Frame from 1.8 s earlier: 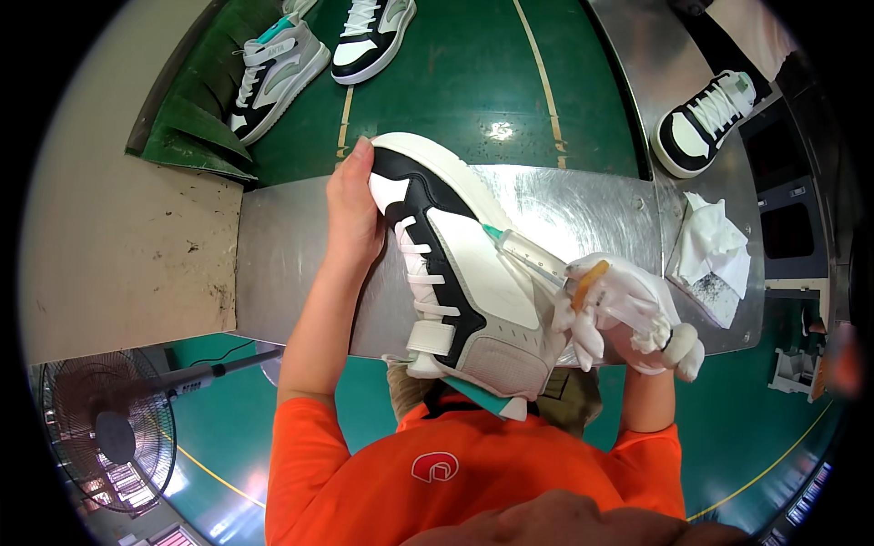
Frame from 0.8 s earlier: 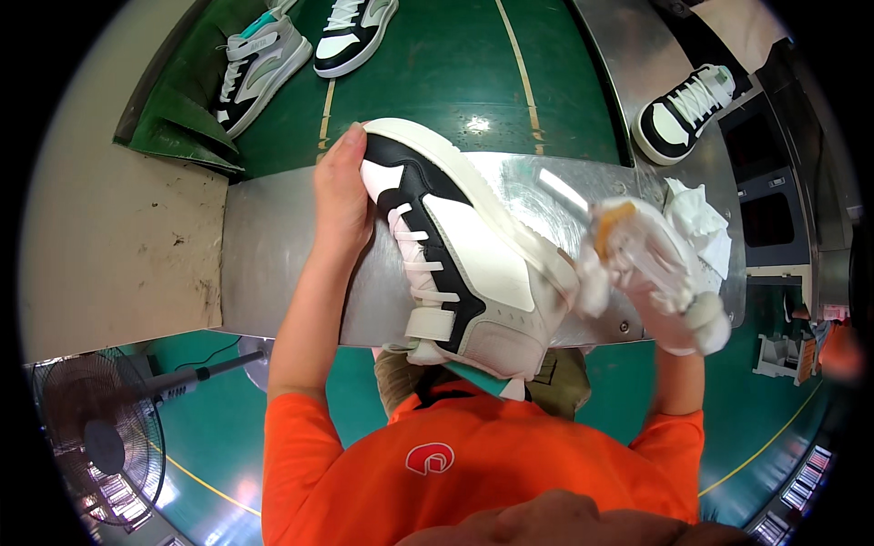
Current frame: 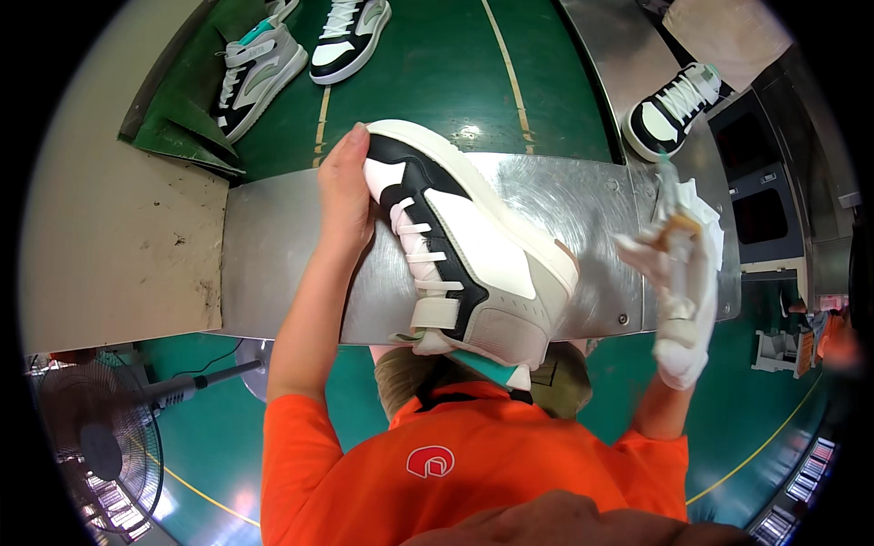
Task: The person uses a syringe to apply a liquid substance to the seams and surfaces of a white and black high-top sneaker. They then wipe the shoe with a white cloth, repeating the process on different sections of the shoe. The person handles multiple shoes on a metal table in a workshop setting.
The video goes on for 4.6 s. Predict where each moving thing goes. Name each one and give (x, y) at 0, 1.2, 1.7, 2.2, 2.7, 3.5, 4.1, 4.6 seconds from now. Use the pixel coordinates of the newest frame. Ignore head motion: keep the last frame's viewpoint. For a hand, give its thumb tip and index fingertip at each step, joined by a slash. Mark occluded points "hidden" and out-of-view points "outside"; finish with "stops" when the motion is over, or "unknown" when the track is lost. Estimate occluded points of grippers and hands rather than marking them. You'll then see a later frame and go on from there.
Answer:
syringe with green tip: (673, 218) (574, 270) (590, 281) (608, 298) (617, 309) (602, 297) (600, 303) (591, 314)
white and black high-top sneaker: (464, 253) (461, 254) (459, 255) (450, 260) (434, 260) (386, 247) (379, 281) (437, 297)
left hand: (352, 126)/(384, 132) (344, 128)/(379, 125) (349, 128)/(379, 126) (334, 127)/(370, 131) (339, 122)/(364, 127) (338, 130)/(348, 153) (306, 302)/(302, 291) (410, 400)/(407, 385)
right hand: (647, 348)/(681, 209) (651, 320)/(585, 266) (707, 327)/(628, 267) (720, 334)/(651, 282) (675, 324)/(622, 297) (632, 316)/(593, 303) (625, 345)/(592, 323) (605, 355)/(569, 321)

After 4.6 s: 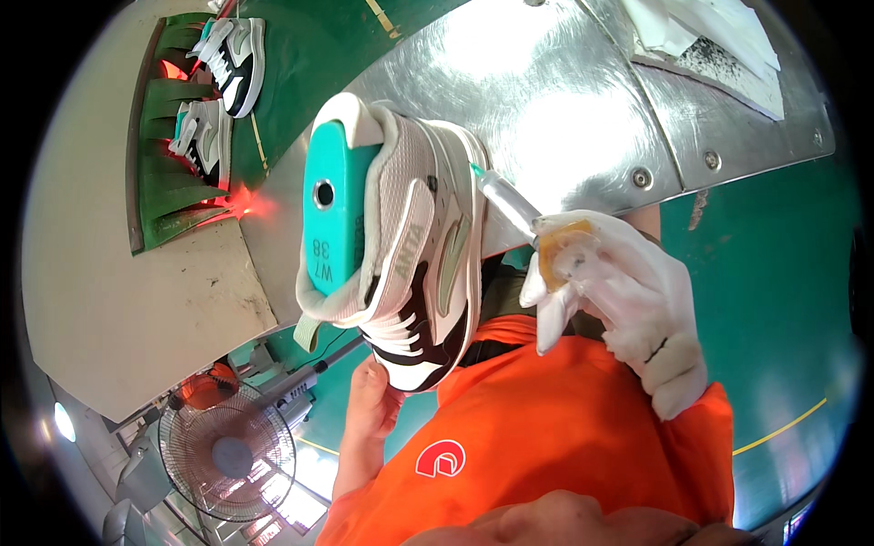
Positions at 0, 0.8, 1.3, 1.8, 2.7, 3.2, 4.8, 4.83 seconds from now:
syringe with green tip: (539, 232) (575, 328) (407, 175) (341, 200) (295, 183) (286, 171) (202, 94) (200, 92)
white and black high-top sneaker: (403, 246) (415, 257) (352, 234) (368, 228) (365, 230) (373, 224) (377, 221) (379, 221)
left hand: (369, 364)/(406, 340) (399, 378)/(415, 335) (220, 185)/(256, 160) (238, 172)/(270, 150) (242, 172)/(276, 149) (250, 166)/(281, 147) (252, 167)/(289, 147) (253, 166)/(291, 146)
right hand: (563, 303)/(516, 248) (572, 414)/(564, 319) (449, 352)/(404, 157) (423, 316)/(325, 241) (367, 294)/(291, 212) (372, 297)/(317, 235) (262, 178)/(225, 146) (259, 168)/(223, 135)

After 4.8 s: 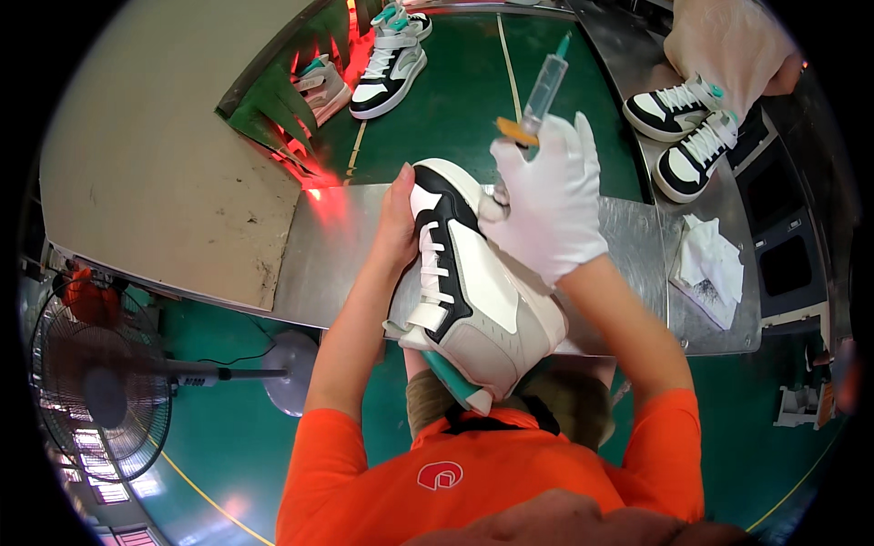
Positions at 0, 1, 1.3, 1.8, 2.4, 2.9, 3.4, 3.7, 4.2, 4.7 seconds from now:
syringe with green tip: (534, 109) (701, 289) (694, 306) (697, 292) (697, 272) (698, 293) (686, 289) (571, 253) (558, 257) (562, 259)
white and black high-top sneaker: (471, 283) (448, 74) (470, 59) (444, 79) stops
white and black high-top sneaker: (671, 109) (671, 109) (671, 109) (674, 113) (497, 229) (551, 242) (497, 276) (475, 271) (461, 269) (472, 268)
left hand: (404, 164)/(438, 177) (374, 64)/(378, 76) (452, 102)/(433, 101) (667, 143)/(635, 105) (526, 313)/(486, 273) (539, 236)/(545, 170) (475, 343)/(487, 316) stops
right hand: (503, 189)/(509, 146) (648, 327)/(706, 288) (642, 344)/(691, 307) (658, 319)/(693, 289) (661, 297)/(698, 261) (664, 346)/(688, 293) (727, 326)/(685, 286) (708, 271)/(586, 249) (649, 265)/(570, 256) (638, 261)/(574, 265)

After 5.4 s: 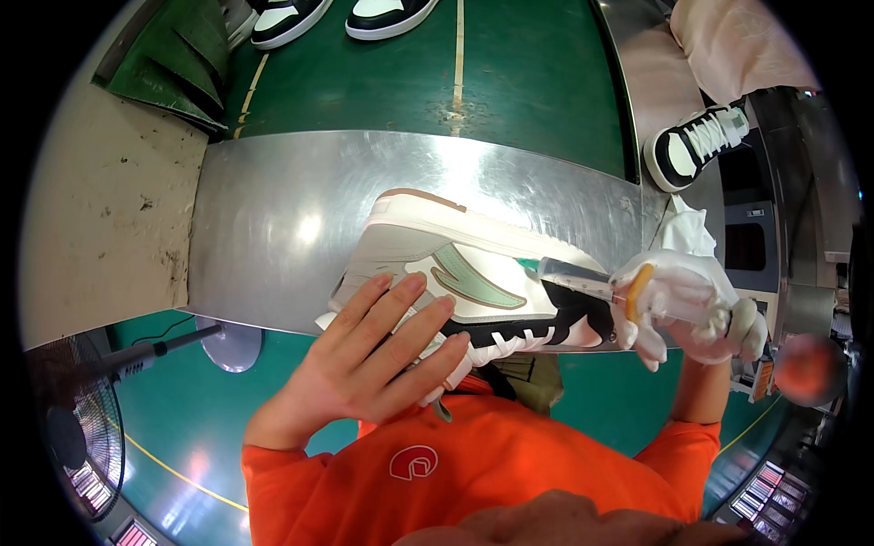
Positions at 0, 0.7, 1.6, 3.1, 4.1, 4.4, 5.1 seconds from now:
syringe with green tip: (605, 285) (642, 301) (668, 314) (616, 315) (625, 281) (545, 234) (560, 259)
white and black high-top sneaker: (462, 284) (481, 285) (512, 258) (572, 279) (496, 259) (450, 252) (444, 253)
left hand: (436, 355)/(451, 338) (421, 343)/(444, 326) (436, 297)/(464, 207) (574, 358)/(510, 235) (446, 58)/(466, 51) (347, 94)/(387, 103) (345, 95)/(387, 109)
right hand: (755, 361)/(614, 274) (749, 371)/(646, 291) (720, 369)/(664, 316) (623, 336)/(609, 317) (666, 344)/(612, 282) (611, 315)/(540, 238) (654, 328)/(570, 240)

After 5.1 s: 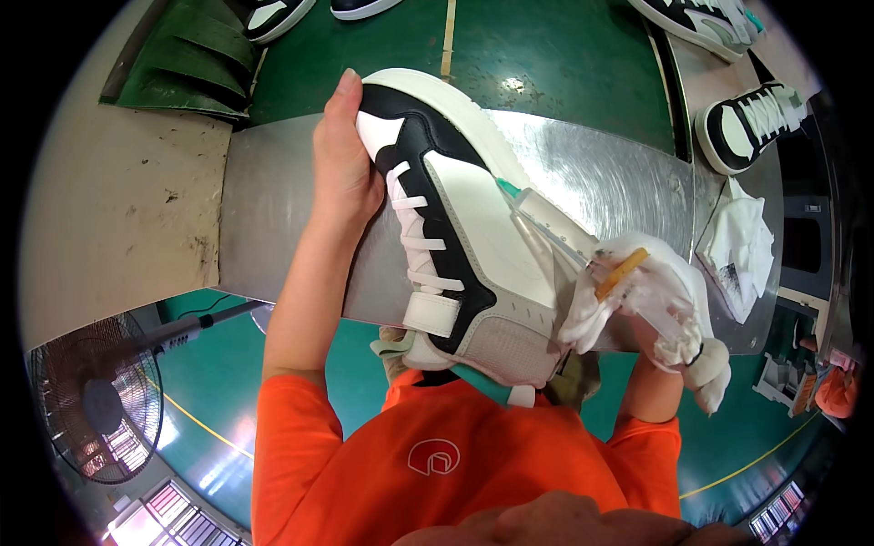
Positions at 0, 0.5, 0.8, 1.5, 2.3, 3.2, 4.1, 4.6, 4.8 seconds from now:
syringe with green tip: (580, 248) (588, 252) (605, 259) (644, 313) (669, 327) (645, 314) (624, 329) (586, 371) (567, 374)
white and black high-top sneaker: (464, 235) (467, 236) (471, 238) (475, 240) (468, 238) (394, 217) (517, 277) (529, 287) (547, 296)
left hand: (344, 75)/(395, 84) (341, 77)/(388, 83) (345, 79)/(395, 87) (348, 78)/(398, 87) (353, 58)/(387, 64) (256, 151)/(275, 149) (376, 371)/(389, 366) (376, 361)/(369, 334) (370, 360)/(361, 322)
right hand: (686, 347)/(598, 225) (668, 309)/(571, 232) (730, 356)/(619, 242) (747, 409)/(664, 291) (724, 402)/(660, 313) (689, 400)/(623, 332) (634, 428)/(596, 320) (559, 489)/(578, 372) (528, 493)/(561, 384)

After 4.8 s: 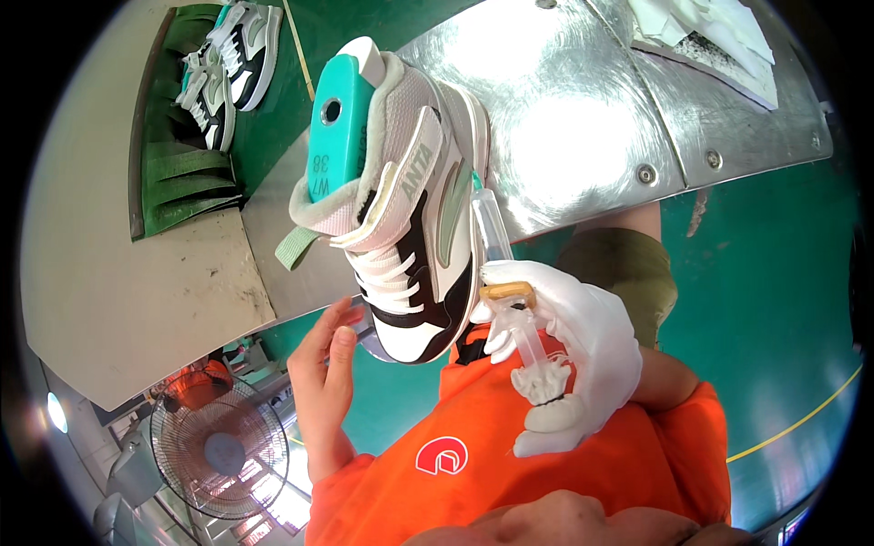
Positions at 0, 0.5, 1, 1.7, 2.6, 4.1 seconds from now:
syringe with green tip: (504, 273) (574, 227) (427, 86) (701, 104) (652, 48) (356, 159)
white and black high-top sneaker: (403, 198) (409, 204) (380, 182) (321, 4) (309, 3) (309, 3)
white and black high-top sneaker: outside outside outside outside outside (327, 236)
left hand: (346, 327)/(345, 301) (414, 235)/(355, 166) (333, 166)/(335, 147) outside outside (359, 290)/(355, 270)
right hand: (518, 445)/(490, 286) (533, 386)/(560, 215) (417, 239)/(416, 72) (614, 165)/(695, 100) (566, 118)/(644, 38) (321, 109)/(389, 147)

